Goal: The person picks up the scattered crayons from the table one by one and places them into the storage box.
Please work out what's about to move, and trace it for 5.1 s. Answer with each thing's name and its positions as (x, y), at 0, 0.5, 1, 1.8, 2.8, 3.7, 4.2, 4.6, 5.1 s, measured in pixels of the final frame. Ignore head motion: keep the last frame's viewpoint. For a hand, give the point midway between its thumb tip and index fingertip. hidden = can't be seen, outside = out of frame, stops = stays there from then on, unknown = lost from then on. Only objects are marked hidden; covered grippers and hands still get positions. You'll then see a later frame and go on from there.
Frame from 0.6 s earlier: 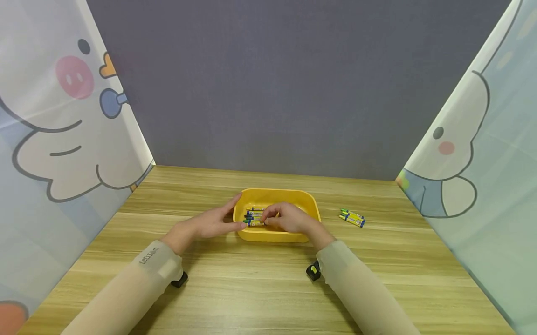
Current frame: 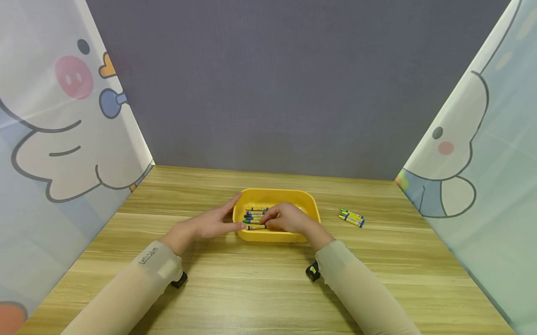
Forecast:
light green crayon: (351, 213) (351, 213) (351, 213) (353, 213) (341, 199) (287, 194) (276, 195) (276, 201) (274, 207)
right hand: (261, 228) (275, 212) (340, 204) (367, 216) (351, 203) (295, 197) (283, 198) (282, 203) (280, 208)

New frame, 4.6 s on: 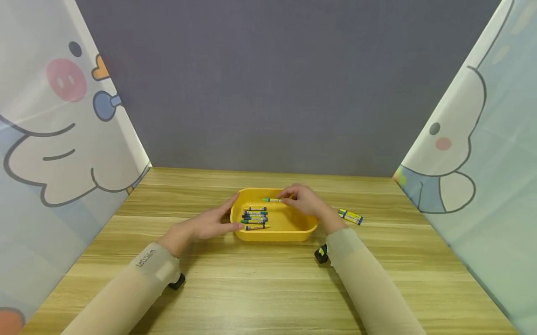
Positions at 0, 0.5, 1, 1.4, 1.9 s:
light green crayon: (273, 200) (271, 206) (258, 204) (256, 208) (256, 208)
right hand: (279, 202) (278, 207) (263, 205) (260, 209) (261, 212)

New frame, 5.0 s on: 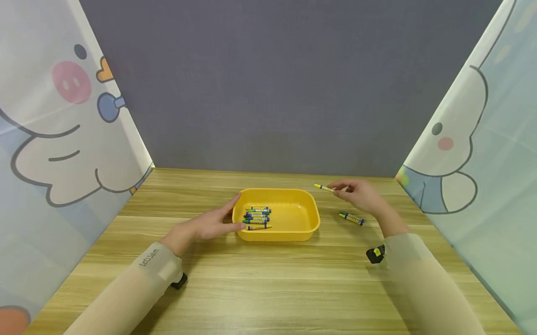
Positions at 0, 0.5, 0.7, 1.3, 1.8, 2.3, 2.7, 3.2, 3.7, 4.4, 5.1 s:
yellow crayon: (325, 188) (289, 190) (284, 192) (282, 201) (283, 209) stops
blue crayon: (352, 217) (352, 217) (352, 217) (352, 217) (352, 217) (352, 217) (352, 217) (352, 217) (352, 217) (354, 215) (353, 205)
right hand: (333, 191) (296, 192) (290, 195) (288, 203) (287, 212) (288, 212) (287, 211) (287, 203) (337, 204) (364, 219) (359, 209)

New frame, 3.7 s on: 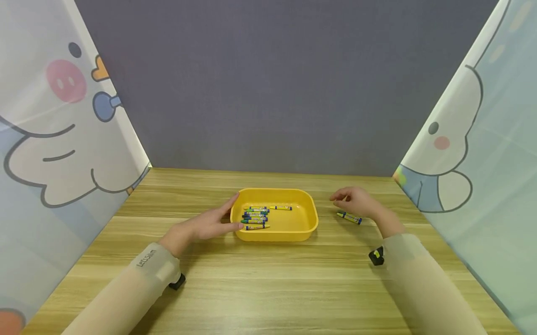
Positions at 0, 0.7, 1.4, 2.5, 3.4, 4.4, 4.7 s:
blue crayon: (350, 216) (351, 215) (350, 204) (278, 200) (279, 212) stops
right hand: (334, 204) (362, 218) (356, 208) (283, 204) (285, 214) (287, 203) (306, 199)

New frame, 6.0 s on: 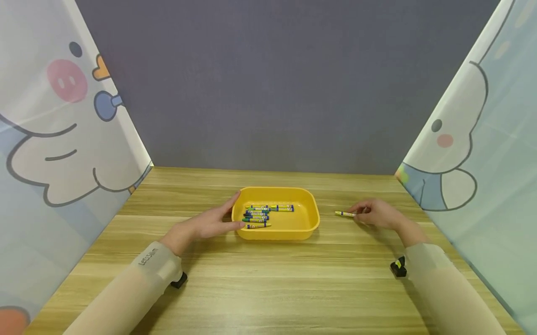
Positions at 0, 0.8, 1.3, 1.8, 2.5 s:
yellow crayon: (346, 214) (299, 195) (277, 199) (280, 210) (280, 214)
right hand: (354, 218) (306, 198) (283, 203) (286, 213) (286, 217)

